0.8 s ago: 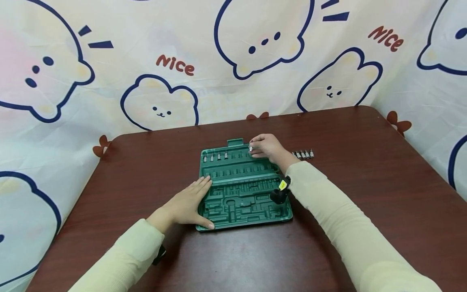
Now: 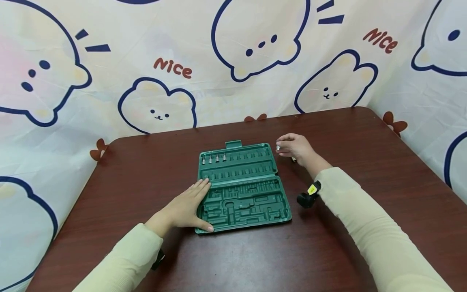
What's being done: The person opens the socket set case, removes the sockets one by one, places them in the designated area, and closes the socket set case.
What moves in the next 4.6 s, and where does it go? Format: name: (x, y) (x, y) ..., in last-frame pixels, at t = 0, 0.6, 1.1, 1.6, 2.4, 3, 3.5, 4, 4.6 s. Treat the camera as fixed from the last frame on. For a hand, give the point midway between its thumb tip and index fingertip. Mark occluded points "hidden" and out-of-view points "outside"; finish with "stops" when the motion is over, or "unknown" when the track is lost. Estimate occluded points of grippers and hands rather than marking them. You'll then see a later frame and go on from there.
small silver bit socket: (278, 148) (301, 147) (313, 149) (315, 154) stops
right hand: (272, 142) (295, 142) (308, 143) (310, 148) (310, 152) (312, 148) (311, 143) (292, 141) (256, 148)

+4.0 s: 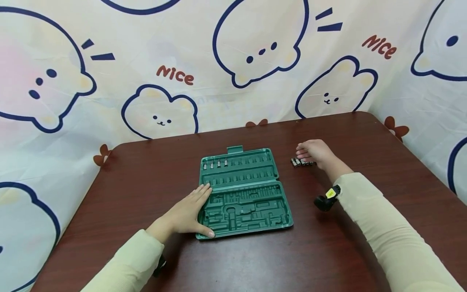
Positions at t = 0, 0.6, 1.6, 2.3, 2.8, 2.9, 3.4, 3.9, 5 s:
small silver bit socket: (226, 163) (226, 163) (226, 163) (226, 163) (226, 163) (226, 163) (225, 163) (225, 159) (240, 159)
right hand: (293, 146) (257, 153) (226, 155) (221, 156) (218, 158) (219, 158) (220, 159) (220, 154) (235, 152)

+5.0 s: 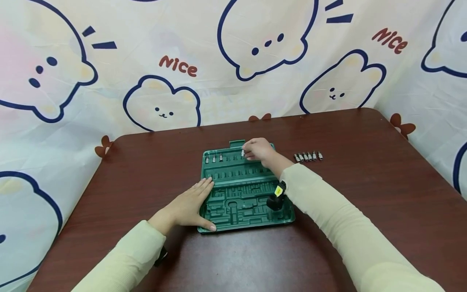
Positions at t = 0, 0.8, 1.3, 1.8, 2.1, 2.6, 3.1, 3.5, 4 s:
small silver bit socket: (243, 153) (270, 151) (287, 153) (301, 152) (311, 152) (327, 153) stops
right hand: (238, 147) (264, 144) (282, 146) (296, 146) (306, 145) (322, 146) (320, 150) (319, 151) (318, 145)

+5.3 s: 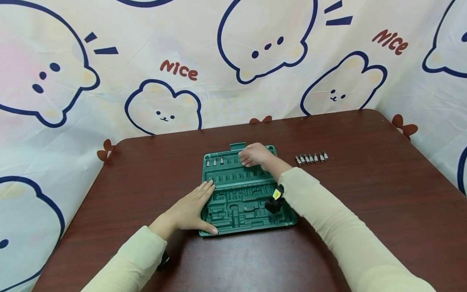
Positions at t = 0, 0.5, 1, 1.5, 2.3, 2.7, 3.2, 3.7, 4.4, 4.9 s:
small silver bit socket: (222, 161) (222, 161) (222, 161) (222, 161) (222, 155) (234, 156) (259, 155) (289, 153) (326, 150) (333, 156)
right hand: (234, 155) (221, 154) (217, 156) (217, 156) (218, 149) (229, 149) (253, 149) (283, 147) (320, 144) (327, 149)

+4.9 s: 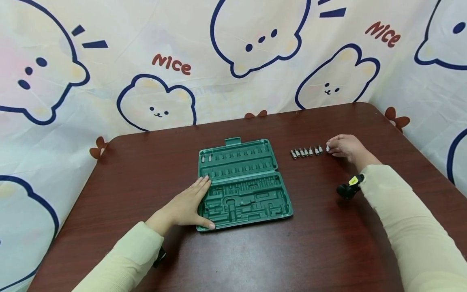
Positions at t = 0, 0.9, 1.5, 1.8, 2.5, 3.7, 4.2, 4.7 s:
right hand: (322, 142) (320, 145) (295, 139) (268, 141) (218, 149) (203, 155) (202, 152) (210, 145)

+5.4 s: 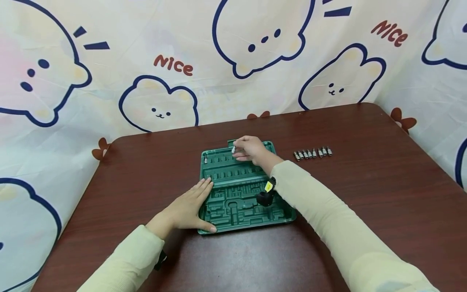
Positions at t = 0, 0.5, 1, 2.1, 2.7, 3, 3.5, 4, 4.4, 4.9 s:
small silver bit socket: (233, 150) (255, 150) (286, 149) (337, 150) stops
right hand: (229, 142) (250, 145) (281, 143) (331, 143) (331, 146) (330, 148) (330, 147) (331, 143) (318, 139) (273, 141)

